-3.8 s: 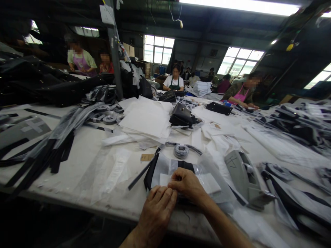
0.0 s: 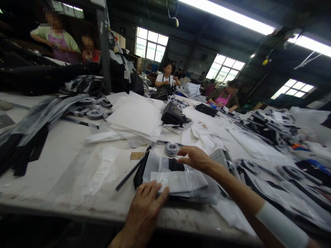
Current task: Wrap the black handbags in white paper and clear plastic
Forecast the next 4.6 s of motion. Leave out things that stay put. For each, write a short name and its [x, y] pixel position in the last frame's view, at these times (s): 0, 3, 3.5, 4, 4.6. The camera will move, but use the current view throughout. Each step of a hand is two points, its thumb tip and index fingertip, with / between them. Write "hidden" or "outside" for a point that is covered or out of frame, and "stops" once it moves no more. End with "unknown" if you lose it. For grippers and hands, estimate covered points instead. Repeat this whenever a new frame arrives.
translucent plastic scrap: hidden hidden hidden [106, 196] [92, 175]
left hand: [155, 198]/[169, 188] [210, 152]/[201, 148] unknown

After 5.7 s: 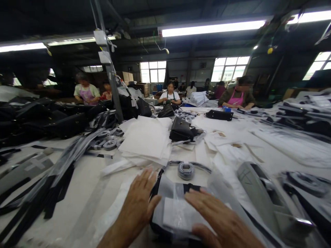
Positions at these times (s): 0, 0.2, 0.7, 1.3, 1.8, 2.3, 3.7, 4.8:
black handbag wrapped in white paper: [186, 207] [191, 211] [193, 213] [194, 209] [194, 214] [191, 211] [193, 208] [194, 206]
left hand: [155, 196]/[156, 176] [184, 221]/[181, 187] [178, 232]/[175, 196] [188, 217]/[179, 188] outside/[184, 204] [171, 246]/[171, 211] [157, 223]/[160, 222] [165, 238]/[171, 217]
right hand: [190, 230]/[182, 203] [210, 222]/[202, 193] [211, 202]/[206, 187] [198, 191]/[198, 177] [197, 212]/[195, 190] [212, 210]/[209, 193] outside/[216, 212] outside/[213, 210]

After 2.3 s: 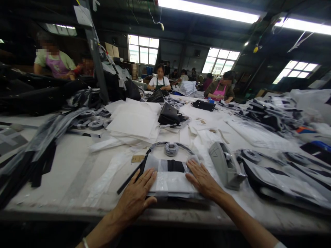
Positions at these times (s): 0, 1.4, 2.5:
left hand: [156, 197]/[157, 175] [146, 183]/[148, 182] [151, 193]/[157, 179]
right hand: [188, 174]/[187, 164] [194, 203]/[190, 175] [187, 200]/[189, 173]

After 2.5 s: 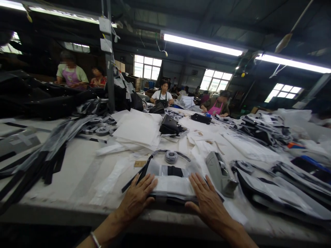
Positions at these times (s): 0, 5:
black handbag with gold clasp: [169, 125] [168, 155]
left hand: [151, 196]/[158, 182] [144, 153]/[157, 160]
right hand: [185, 202]/[187, 177] [199, 145]/[200, 150]

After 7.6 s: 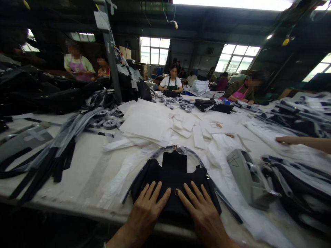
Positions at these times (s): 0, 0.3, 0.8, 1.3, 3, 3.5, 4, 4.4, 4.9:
black handbag with gold clasp: [174, 186] [174, 185] [172, 188] [174, 186] hidden hidden [174, 186] [166, 189] [170, 187]
white wrapping paper sheet: hidden hidden hidden hidden hidden [151, 118] [176, 127] [197, 189] [174, 187]
left hand: [154, 200]/[170, 190] [173, 218]/[175, 188] [154, 203]/[159, 184] [176, 205]/[180, 179] unknown
right hand: [196, 207]/[178, 191] [173, 206]/[174, 180] [171, 217]/[172, 182] [175, 214]/[173, 183] unknown

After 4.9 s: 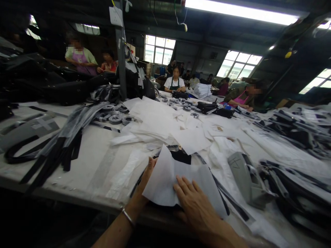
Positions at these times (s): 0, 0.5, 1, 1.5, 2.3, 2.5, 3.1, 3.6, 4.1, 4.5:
white wrapping paper sheet: [178, 183] [180, 184] [180, 181] [179, 183] [180, 180] [179, 179] [181, 181] [182, 183] [178, 190] [178, 184]
right hand: [178, 214]/[171, 188] [182, 216]/[174, 184] [184, 223]/[177, 186] [185, 195]/[180, 185] [184, 195]/[181, 197] [180, 195]/[180, 194] [189, 160]/[186, 158] [179, 156]/[181, 154] [187, 179]/[180, 173] [187, 163]/[183, 156]

